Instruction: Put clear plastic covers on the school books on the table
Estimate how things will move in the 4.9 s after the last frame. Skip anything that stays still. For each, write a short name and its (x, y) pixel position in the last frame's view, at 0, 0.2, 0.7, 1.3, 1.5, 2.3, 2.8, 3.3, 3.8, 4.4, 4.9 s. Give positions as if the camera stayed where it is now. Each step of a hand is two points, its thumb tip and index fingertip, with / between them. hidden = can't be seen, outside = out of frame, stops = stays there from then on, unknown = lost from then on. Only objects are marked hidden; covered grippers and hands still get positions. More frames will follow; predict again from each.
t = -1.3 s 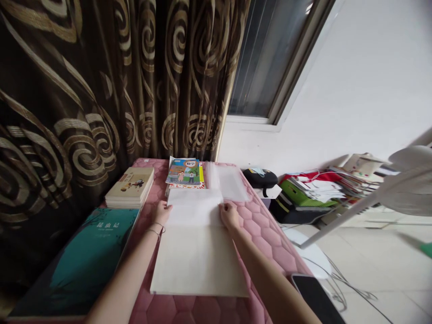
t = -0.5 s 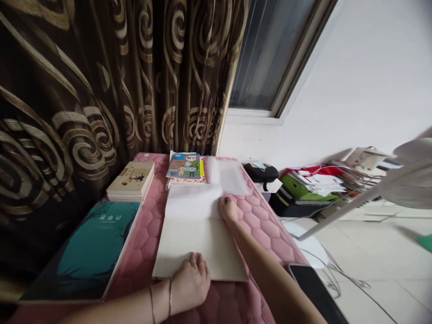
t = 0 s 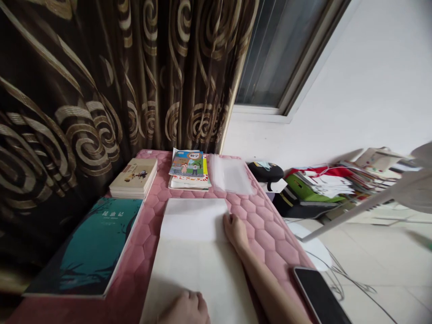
left hand: (204, 321)/(201, 311) (175, 233)/(177, 239) (164, 213)/(165, 212) (163, 215)/(165, 212) (163, 215)/(166, 211) (184, 215)/(177, 205) (198, 216)/(200, 201) (185, 207)/(179, 197) (208, 212)/(206, 201) (191, 210)/(192, 199) (179, 206)/(175, 197)
right hand: (227, 216)/(225, 221) (227, 215)/(225, 220) (228, 216)/(230, 211) (182, 227)/(187, 211) (197, 226)/(203, 214) (204, 227)/(206, 215) (187, 211)/(192, 199) (207, 208)/(215, 199) (210, 209)/(216, 200) (189, 208)/(194, 198) (213, 208)/(219, 200)

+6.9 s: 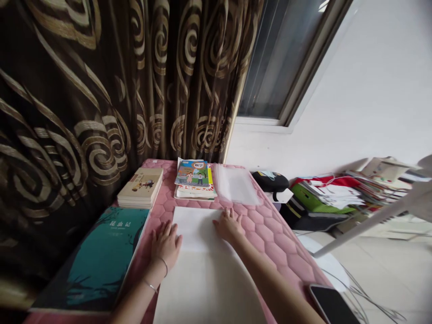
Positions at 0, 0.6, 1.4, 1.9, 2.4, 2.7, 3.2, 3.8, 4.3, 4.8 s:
left hand: (177, 236)/(176, 225) (177, 237)/(176, 229) (176, 238)/(175, 229) (177, 237)/(175, 229) (176, 237)/(176, 229) (177, 237)/(176, 229) (176, 235)/(175, 228) (213, 242)/(210, 230) (241, 247)/(234, 232) (241, 248)/(234, 231)
right hand: (214, 220)/(220, 211) (174, 206)/(183, 206) (172, 219)/(181, 211) (174, 208)/(180, 206) (172, 216)/(180, 211) (174, 206)/(181, 207) (211, 241)/(211, 228) (228, 240)/(223, 230) unknown

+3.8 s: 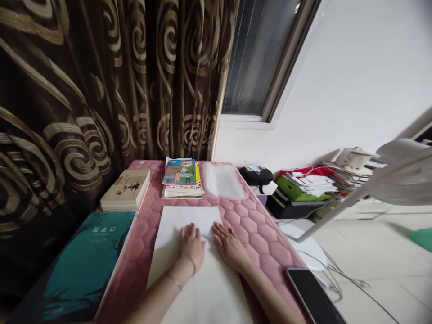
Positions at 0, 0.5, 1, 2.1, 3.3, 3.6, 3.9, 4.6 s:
left hand: (200, 239)/(198, 228) (227, 242)/(221, 228) (227, 243)/(221, 227) (227, 243)/(221, 228) (227, 243)/(221, 229) (227, 243)/(220, 230) (223, 235)/(215, 220) (185, 220)/(184, 208)

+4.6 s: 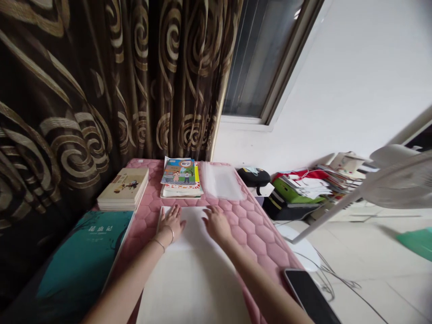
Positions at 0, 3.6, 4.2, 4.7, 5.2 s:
green and cream school book in clear cover: (190, 257) (192, 258) (206, 257) (208, 257) (199, 245)
left hand: (183, 220)/(182, 208) (210, 322)/(211, 316) (190, 322)/(192, 309) (180, 307)/(186, 303) (149, 251)/(160, 252)
right hand: (203, 218)/(201, 211) (190, 211)/(195, 208) (227, 217)/(230, 216) (231, 219)/(236, 220) (227, 226)/(234, 228)

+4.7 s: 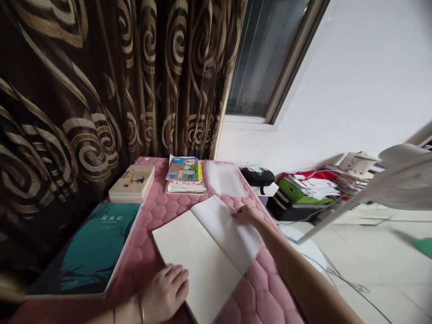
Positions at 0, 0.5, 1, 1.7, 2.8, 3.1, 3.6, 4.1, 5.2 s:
green and cream school book in clear cover: (209, 247) (201, 235) (204, 239) (208, 240) (189, 237) (185, 239) (186, 240) (189, 237) (195, 237)
left hand: (183, 287)/(189, 284) (155, 238)/(165, 239) (161, 233)/(169, 236) (165, 233)/(164, 225) (174, 201)/(191, 207) (174, 221)/(176, 219) (162, 234)/(163, 233) (162, 235)/(166, 234) (193, 216)/(187, 204)
right hand: (233, 214)/(237, 215) (229, 221)/(236, 222) (239, 234)/(251, 237) (244, 234)/(255, 240) (193, 226)/(193, 212) (181, 234)/(184, 218) (175, 243)/(178, 224) (205, 225)/(203, 216) unknown

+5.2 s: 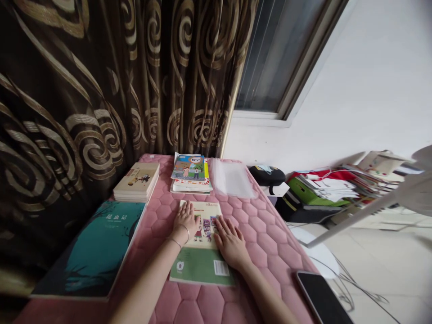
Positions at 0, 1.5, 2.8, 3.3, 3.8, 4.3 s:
left hand: (199, 217)/(192, 204) (205, 251)/(202, 229) (205, 230)/(200, 214) (193, 212)/(189, 200) (192, 212)/(188, 200) (176, 245)/(172, 229)

